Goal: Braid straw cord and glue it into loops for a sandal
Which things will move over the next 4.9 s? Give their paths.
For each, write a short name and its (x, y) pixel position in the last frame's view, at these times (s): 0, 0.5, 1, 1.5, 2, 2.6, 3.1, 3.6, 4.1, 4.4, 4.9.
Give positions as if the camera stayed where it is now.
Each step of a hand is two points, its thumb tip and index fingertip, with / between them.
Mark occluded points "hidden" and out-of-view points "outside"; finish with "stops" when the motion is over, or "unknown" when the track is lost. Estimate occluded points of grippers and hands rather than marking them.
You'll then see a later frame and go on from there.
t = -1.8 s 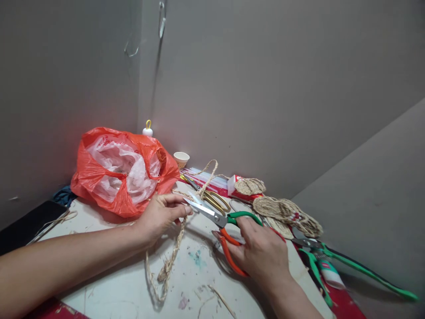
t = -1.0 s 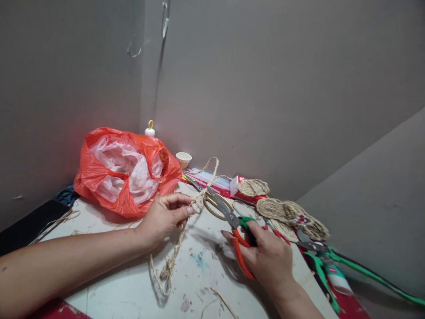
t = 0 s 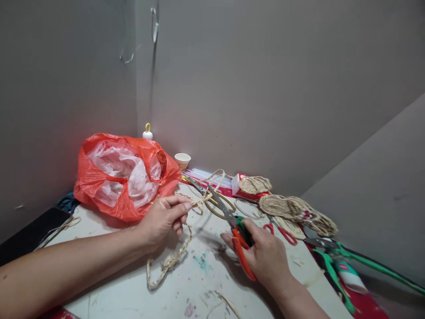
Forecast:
scissors with orange and green handles: (234, 227) (234, 228) (221, 225) (222, 225) (221, 229) (221, 228) (235, 220) (238, 228) (218, 222) (226, 232) (240, 229)
braided straw cord: (188, 237) (181, 230) (180, 228) (180, 228) (181, 229) (182, 228) (178, 226) (171, 230) (164, 237) (165, 248) (175, 263)
left hand: (195, 204)/(195, 209) (189, 197)/(187, 203) (188, 198)/(187, 203) (188, 200)/(189, 204) (188, 200)/(188, 208) (187, 200)/(187, 207) (183, 202)/(184, 201) (178, 199)/(176, 207) (188, 213)/(184, 222) (191, 238)/(193, 240) (193, 261)/(204, 252)
right hand: (226, 233)/(239, 235) (220, 235)/(232, 239) (221, 240)/(228, 233) (222, 240)/(229, 236) (222, 240)/(230, 239) (222, 239)/(233, 240) (225, 228)/(238, 237) (225, 235)/(241, 242) (194, 221)/(204, 227) (198, 228)/(212, 233) (213, 226)/(230, 232)

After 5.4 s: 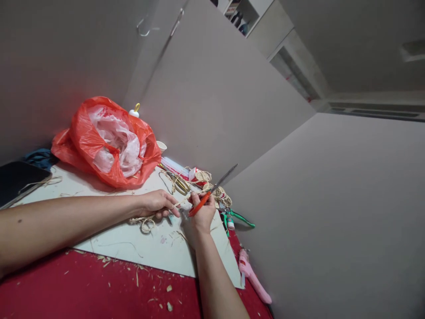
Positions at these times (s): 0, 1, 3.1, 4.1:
scissors with orange and green handles: (209, 194) (204, 191) hidden (188, 209)
braided straw cord: (158, 217) (160, 219) (154, 208) (155, 205)
left hand: (179, 211)/(181, 211) (185, 212)/(182, 216) (174, 194)/(171, 193) (173, 190)/(173, 187)

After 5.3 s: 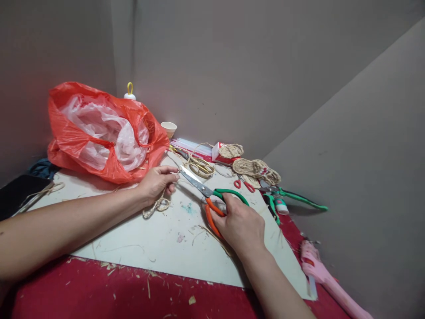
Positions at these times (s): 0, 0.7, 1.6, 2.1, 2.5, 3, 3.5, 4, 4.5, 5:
scissors with orange and green handles: (209, 194) (206, 195) (210, 195) (209, 193) (209, 192) (210, 192) (231, 188) (248, 194) (268, 191) (255, 190)
braided straw cord: (161, 198) (161, 196) (160, 196) (159, 198) (159, 198) (159, 197) (165, 191) (207, 222) (217, 216) (206, 227)
left hand: (180, 177)/(178, 172) (180, 178)/(179, 171) (181, 171)/(178, 169) (182, 174)/(182, 170) (183, 176)/(182, 170) (183, 175)/(181, 169) (185, 174)/(189, 170) (217, 220)/(212, 226) (215, 221)/(211, 227) (217, 225)/(212, 220)
right hand: (208, 204)/(219, 201) (205, 205)/(218, 209) (207, 207)/(217, 200) (209, 203)/(223, 201) (209, 202)/(224, 203) (209, 203)/(224, 203) (218, 197)/(225, 201) (218, 204)/(228, 203) (233, 195)/(244, 197) (224, 199)/(233, 199)

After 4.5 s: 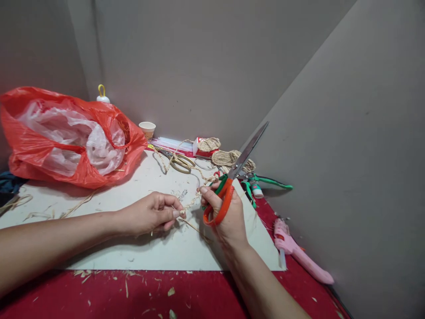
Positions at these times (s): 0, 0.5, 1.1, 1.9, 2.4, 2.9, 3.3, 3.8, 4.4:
scissors with orange and green handles: (230, 178) (219, 179) (197, 189) (191, 189) (187, 190) (189, 188) (190, 188) (188, 189) (210, 183)
braided straw cord: (188, 208) (179, 220) (147, 192) (146, 190) (143, 187) (143, 187) (144, 189) (144, 188) (162, 220)
left hand: (185, 213)/(183, 219) (186, 216)/(185, 212) (159, 173)/(159, 170) (158, 176)/(159, 170) (157, 174)/(156, 169) (156, 176)/(157, 171) (157, 177)/(156, 171) (157, 176)/(158, 170) (181, 206)/(182, 198)
right hand: (201, 186)/(212, 187) (193, 190)/(203, 190) (190, 199)/(201, 198) (187, 200)/(200, 196) (185, 201)/(197, 200) (190, 197)/(200, 193) (189, 197)/(201, 196) (187, 199)/(201, 203) (184, 196)/(193, 194)

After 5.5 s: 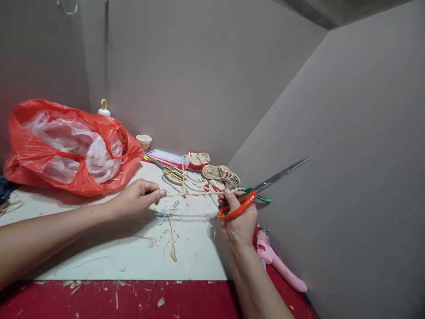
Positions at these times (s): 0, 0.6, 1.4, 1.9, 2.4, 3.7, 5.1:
scissors with orange and green handles: (253, 192) (251, 190) (212, 192) (219, 193) (208, 198) (187, 199) (198, 199)
braided straw cord: (193, 193) (210, 192) (165, 220) (167, 219) (158, 209) (158, 205) (160, 212)
left hand: (166, 193)/(154, 205) (146, 174)/(150, 170) (176, 211)/(173, 213) (174, 211)/(171, 210) (166, 194)/(163, 194) (160, 186)/(158, 183) (168, 201)/(167, 199)
right hand: (225, 189)/(235, 193) (224, 188)/(232, 193) (186, 202)/(193, 200) (193, 198)/(201, 198) (188, 202)/(197, 204) (184, 209)/(192, 208) (179, 208)/(188, 206)

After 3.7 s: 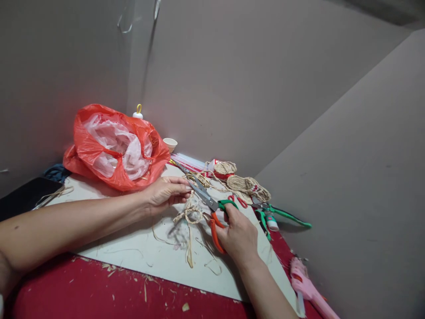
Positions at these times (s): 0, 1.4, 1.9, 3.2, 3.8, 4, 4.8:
scissors with orange and green handles: (215, 206) (232, 209) (251, 208) (251, 206) (228, 207) (219, 204) (214, 204)
braided straw cord: (189, 207) (191, 215) (207, 222) (208, 236) (195, 216) (194, 201) (194, 200)
left hand: (192, 189)/(191, 186) (201, 205)/(198, 203) (208, 230)/(204, 223) (202, 224)/(209, 214) (201, 200)/(198, 197) (194, 187)/(191, 182) (192, 190)/(190, 183)
right hand: (211, 216)/(220, 216) (210, 214)/(219, 213) (220, 212)/(229, 212) (223, 209)/(231, 211) (214, 208)/(221, 214) (206, 214)/(218, 218) (206, 214)/(219, 217)

